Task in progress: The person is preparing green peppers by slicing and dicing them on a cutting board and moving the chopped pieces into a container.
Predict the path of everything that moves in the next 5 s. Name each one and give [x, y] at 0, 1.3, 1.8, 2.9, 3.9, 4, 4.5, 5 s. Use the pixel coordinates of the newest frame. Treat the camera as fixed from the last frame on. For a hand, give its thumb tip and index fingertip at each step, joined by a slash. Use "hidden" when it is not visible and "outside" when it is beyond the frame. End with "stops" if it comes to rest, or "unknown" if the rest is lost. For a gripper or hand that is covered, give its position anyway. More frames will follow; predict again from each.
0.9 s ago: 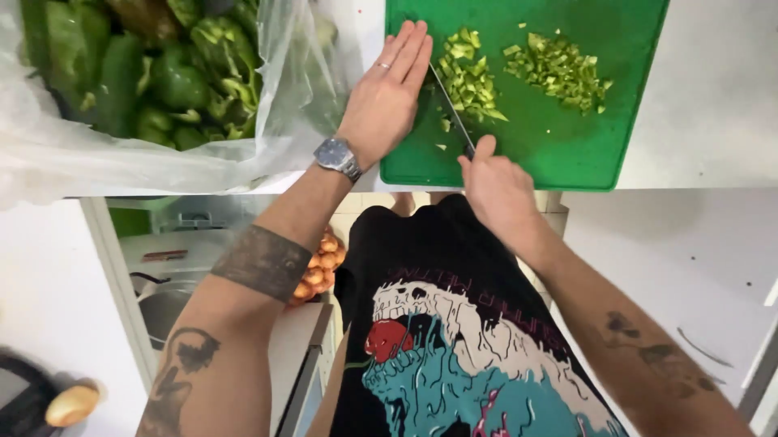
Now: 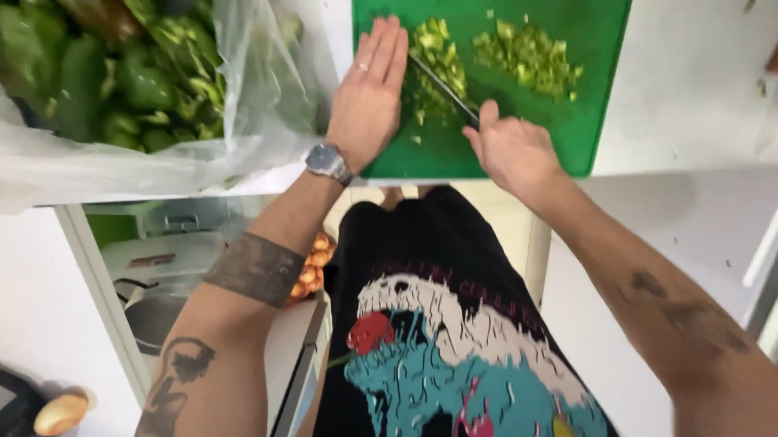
chef's knife with black handle: [452, 97] [473, 70] [470, 75] [476, 67] [467, 85] [475, 87] [463, 94] [456, 95]
left hand: [375, 86]/[404, 30] [387, 71]/[418, 4] [388, 56]/outside [401, 39]/outside [405, 59]/[441, 7] [408, 56]/[437, 6] [390, 118]/[409, 72] [387, 109]/[410, 65]
right hand: [466, 130]/[490, 125] [488, 102]/[517, 98] [480, 106]/[502, 104] [484, 103]/[510, 103] [476, 126]/[500, 113] [482, 124]/[508, 120] [497, 122]/[526, 119] [485, 128]/[508, 120]

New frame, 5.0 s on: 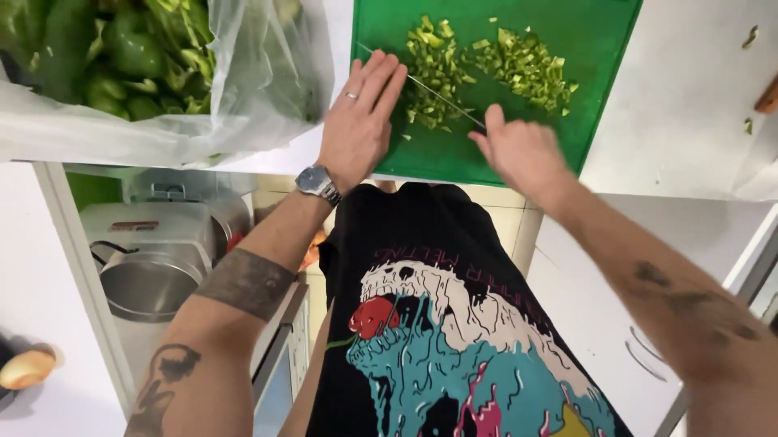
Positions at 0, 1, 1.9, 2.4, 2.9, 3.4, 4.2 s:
chef's knife with black handle: [447, 102] [437, 125] [508, 68] [503, 63] [515, 67] [497, 94] [629, 121]
pile of diced green pepper: [435, 73] [435, 73] [438, 61] [452, 57] [452, 57] [452, 57] [474, 79]
left hand: [377, 107]/[403, 67] [368, 131]/[395, 92] [476, 150]/[459, 89] [509, 131]/[538, 93] [487, 119]/[506, 71] [576, 172]/[567, 88] [468, 79]/[473, 79]
right hand: [471, 137]/[494, 133] [464, 149]/[490, 139] [530, 127]/[540, 138] [543, 121]/[539, 124] [553, 118]/[550, 120] [553, 140]/[566, 114] [671, 168]/[680, 153]

